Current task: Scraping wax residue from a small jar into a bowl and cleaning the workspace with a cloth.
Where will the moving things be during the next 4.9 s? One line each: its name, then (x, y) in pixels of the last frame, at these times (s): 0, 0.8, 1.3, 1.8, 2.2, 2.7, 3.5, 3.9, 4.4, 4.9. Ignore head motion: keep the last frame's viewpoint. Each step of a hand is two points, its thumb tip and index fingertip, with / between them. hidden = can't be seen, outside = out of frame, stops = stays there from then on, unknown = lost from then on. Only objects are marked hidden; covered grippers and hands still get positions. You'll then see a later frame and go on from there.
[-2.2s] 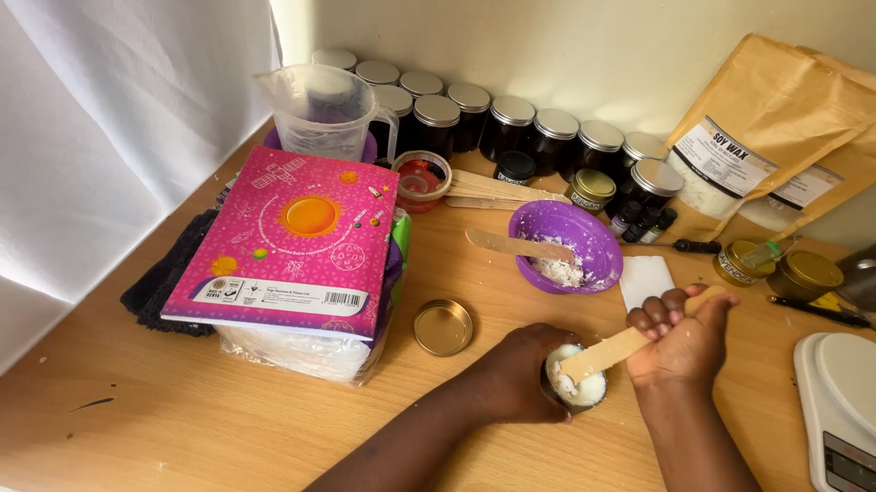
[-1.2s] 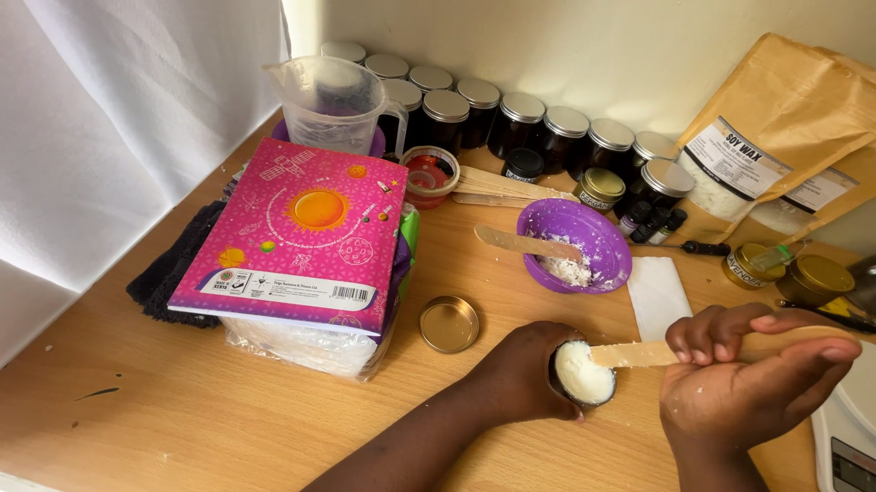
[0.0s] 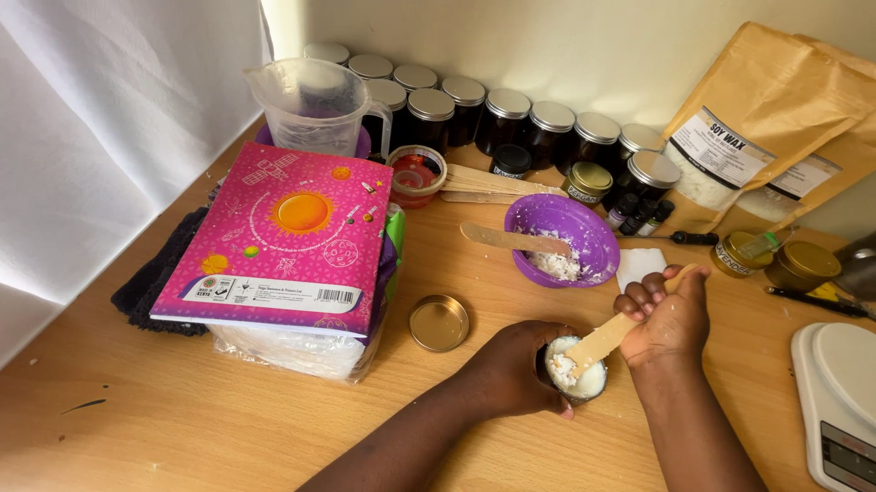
wide wooden craft stick: (630, 318) (662, 310) (639, 323) (657, 315) (661, 292) (672, 256) (611, 262) (607, 268) (640, 275) (667, 266)
left hand: (570, 418)/(584, 361) (567, 410)/(584, 351) (563, 410)/(580, 353) (579, 424)/(580, 337) (579, 367)/(552, 290) (518, 276)/(476, 237) (535, 293)/(506, 240) (529, 296)/(496, 237) (530, 287)/(485, 228) (533, 286)/(492, 231)
right hand: (706, 260)/(668, 276) (748, 249)/(697, 264) (687, 274)/(667, 282) (693, 318)/(701, 299) (714, 303)/(718, 292) (727, 268)/(712, 261) (613, 276)/(622, 267) (618, 282)/(622, 278) (673, 284)/(671, 285) (706, 272)/(707, 279)

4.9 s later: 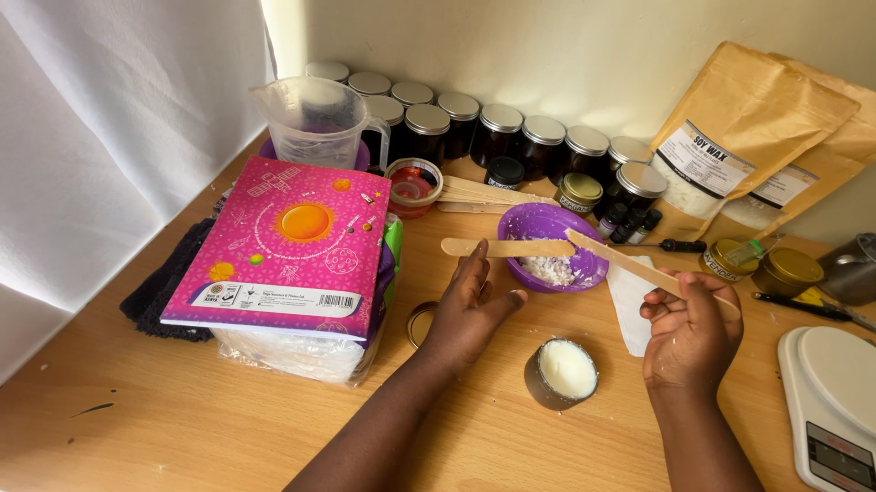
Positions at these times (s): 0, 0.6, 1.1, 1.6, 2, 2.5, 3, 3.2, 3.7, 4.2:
wide wooden craft stick: (650, 273) (695, 319) (671, 322) (680, 341) (672, 337) (669, 331) (658, 331) (650, 332) (637, 332) (624, 338)
left hand: (522, 293)/(483, 240) (508, 312)/(511, 316) (561, 417)/(555, 306) (567, 419)/(568, 348) (565, 420)/(567, 348) (565, 418)/(571, 352) stops
right hand: (686, 278)/(687, 285) (803, 288)/(763, 295) (747, 279)/(728, 279) (744, 308)/(745, 316) (746, 296)/(741, 304) (745, 284)/(731, 293) (727, 286)/(715, 291) (720, 286)/(707, 292) (695, 281)/(689, 287) (658, 304)/(670, 299)

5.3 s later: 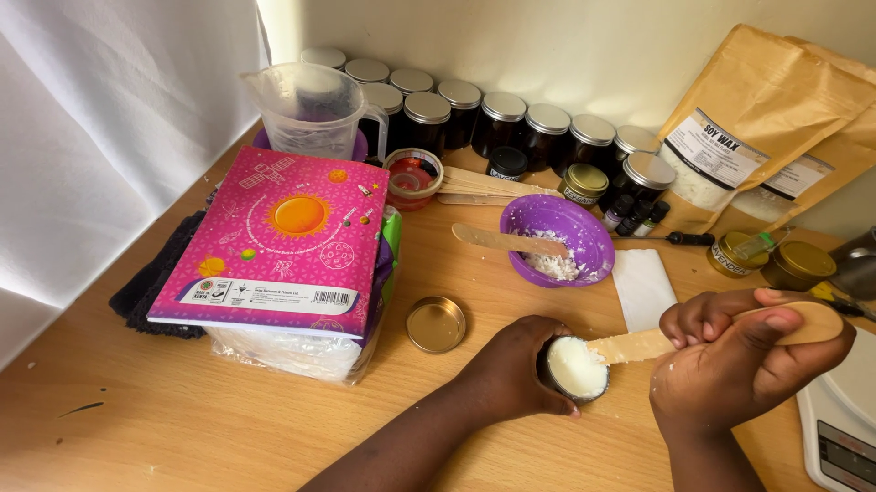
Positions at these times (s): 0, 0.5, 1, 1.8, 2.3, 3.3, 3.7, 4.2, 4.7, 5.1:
wide wooden craft stick: (704, 338) (694, 335) (688, 331) (662, 323) (651, 324) (638, 335) (680, 326) (723, 328) (704, 327) (682, 322)
left hand: (574, 420)/(570, 337) (573, 419)/(571, 341) (574, 421)/(572, 344) (572, 424)/(577, 355) (571, 423)/(578, 352) (577, 419)/(576, 339) (567, 413)/(569, 326) (575, 413)/(575, 333) (575, 415)/(580, 347) (573, 410)/(585, 351)
right hand: (789, 315)/(777, 312) (781, 304)/(763, 306) (775, 292)/(752, 297) (736, 272)/(718, 279) (708, 271)/(699, 279) (681, 303)/(689, 302) (762, 287)/(748, 292) (841, 296)/(799, 297) (808, 293)/(771, 296) (772, 274)/(740, 283)

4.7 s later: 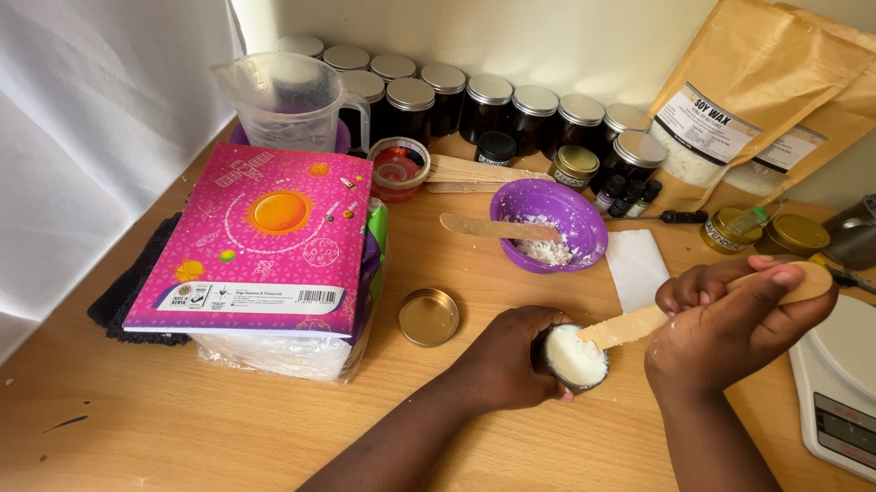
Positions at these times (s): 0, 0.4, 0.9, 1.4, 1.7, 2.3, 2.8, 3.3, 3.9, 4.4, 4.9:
wide wooden craft stick: (695, 309) (673, 305) (653, 302) (662, 307) (702, 310) (710, 320) (682, 316) (683, 311) (673, 311) (708, 319) (705, 321)
left hand: (569, 402)/(573, 334) (567, 397)/(577, 337) (567, 397)/(583, 340) (560, 388)/(574, 315) (570, 402)/(562, 305) (579, 411)/(569, 333) (579, 412)/(571, 329) (578, 415)/(573, 333) (566, 400)/(565, 300) (577, 408)/(574, 335) (577, 408)/(575, 333)
right hand: (800, 269)/(763, 274) (764, 252)/(731, 262) (730, 241)/(702, 255) (743, 251)/(719, 261) (817, 266)/(774, 271) (803, 268)/(776, 278) (751, 262)/(740, 275) (769, 257)/(743, 264) (756, 251)/(728, 265) (803, 294)/(773, 292) (795, 295)/(768, 294)

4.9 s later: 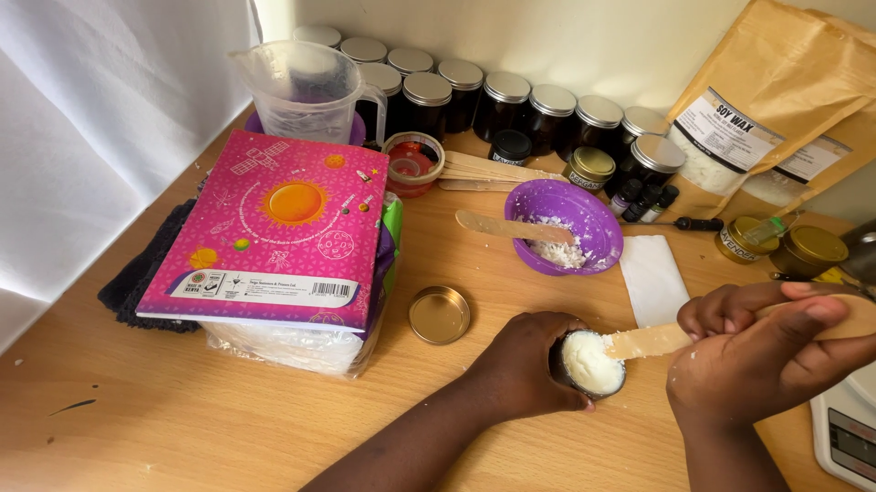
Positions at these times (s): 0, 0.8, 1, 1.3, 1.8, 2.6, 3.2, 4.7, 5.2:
wide wooden craft stick: (734, 331) (718, 316) (705, 313) (687, 311) (736, 325) (736, 327) (722, 328) (745, 324) (743, 324)
left hand: (591, 413)/(590, 337) (589, 416)/(595, 336) (588, 416)/(598, 338) (589, 417)/(598, 345) (588, 412)/(579, 305) (590, 417)/(587, 335) (590, 421)/(587, 334) (585, 417)/(590, 342) (582, 415)/(594, 344)
right hand: (834, 308)/(800, 305) (817, 286)/(779, 285) (806, 277)/(766, 279) (784, 259)/(741, 273) (855, 294)/(806, 294) (853, 286)/(806, 285) (825, 292)/(789, 291) (870, 293)/(819, 291) (858, 298)/(811, 298)

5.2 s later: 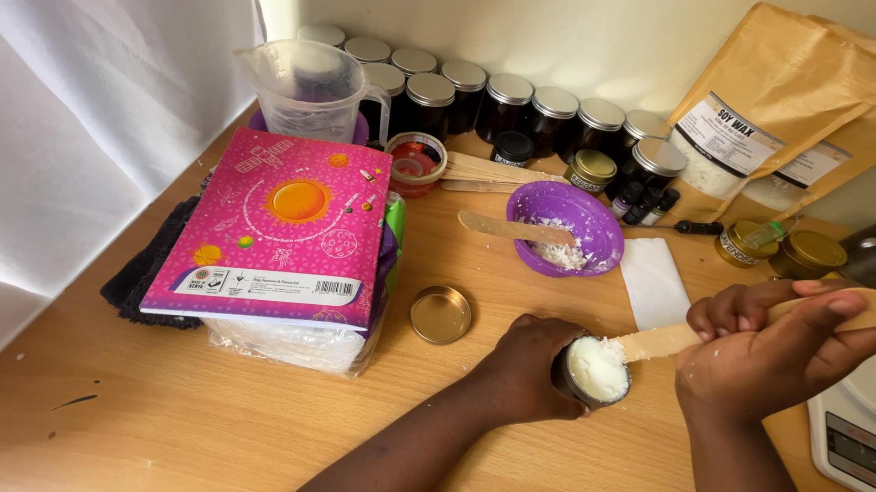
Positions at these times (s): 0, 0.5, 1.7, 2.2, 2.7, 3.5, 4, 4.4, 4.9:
small jar of white wax: (593, 372) (597, 376) (596, 376) (596, 375) (598, 374) (599, 374) (596, 376) (570, 282) (604, 184)
wide wooden craft stick: (742, 327) (733, 327) (656, 313) (655, 314) (664, 314) (671, 311) (681, 311) (734, 278) (688, 270)
left hand: (581, 416)/(593, 345) (584, 423)/(598, 356) (583, 422)/(601, 352) (584, 424)/(599, 355) (585, 420)/(602, 347) (586, 421)/(603, 352) (598, 426)/(596, 360) (567, 318)/(571, 248) (572, 214)/(623, 195)
right hand: (857, 302)/(810, 302) (843, 301)/(797, 297) (681, 272)/(679, 263) (677, 271)/(680, 263) (696, 268)/(690, 263) (702, 269)/(686, 265) (730, 267)/(705, 269) (808, 267)/(769, 256) (707, 274)/(695, 274)

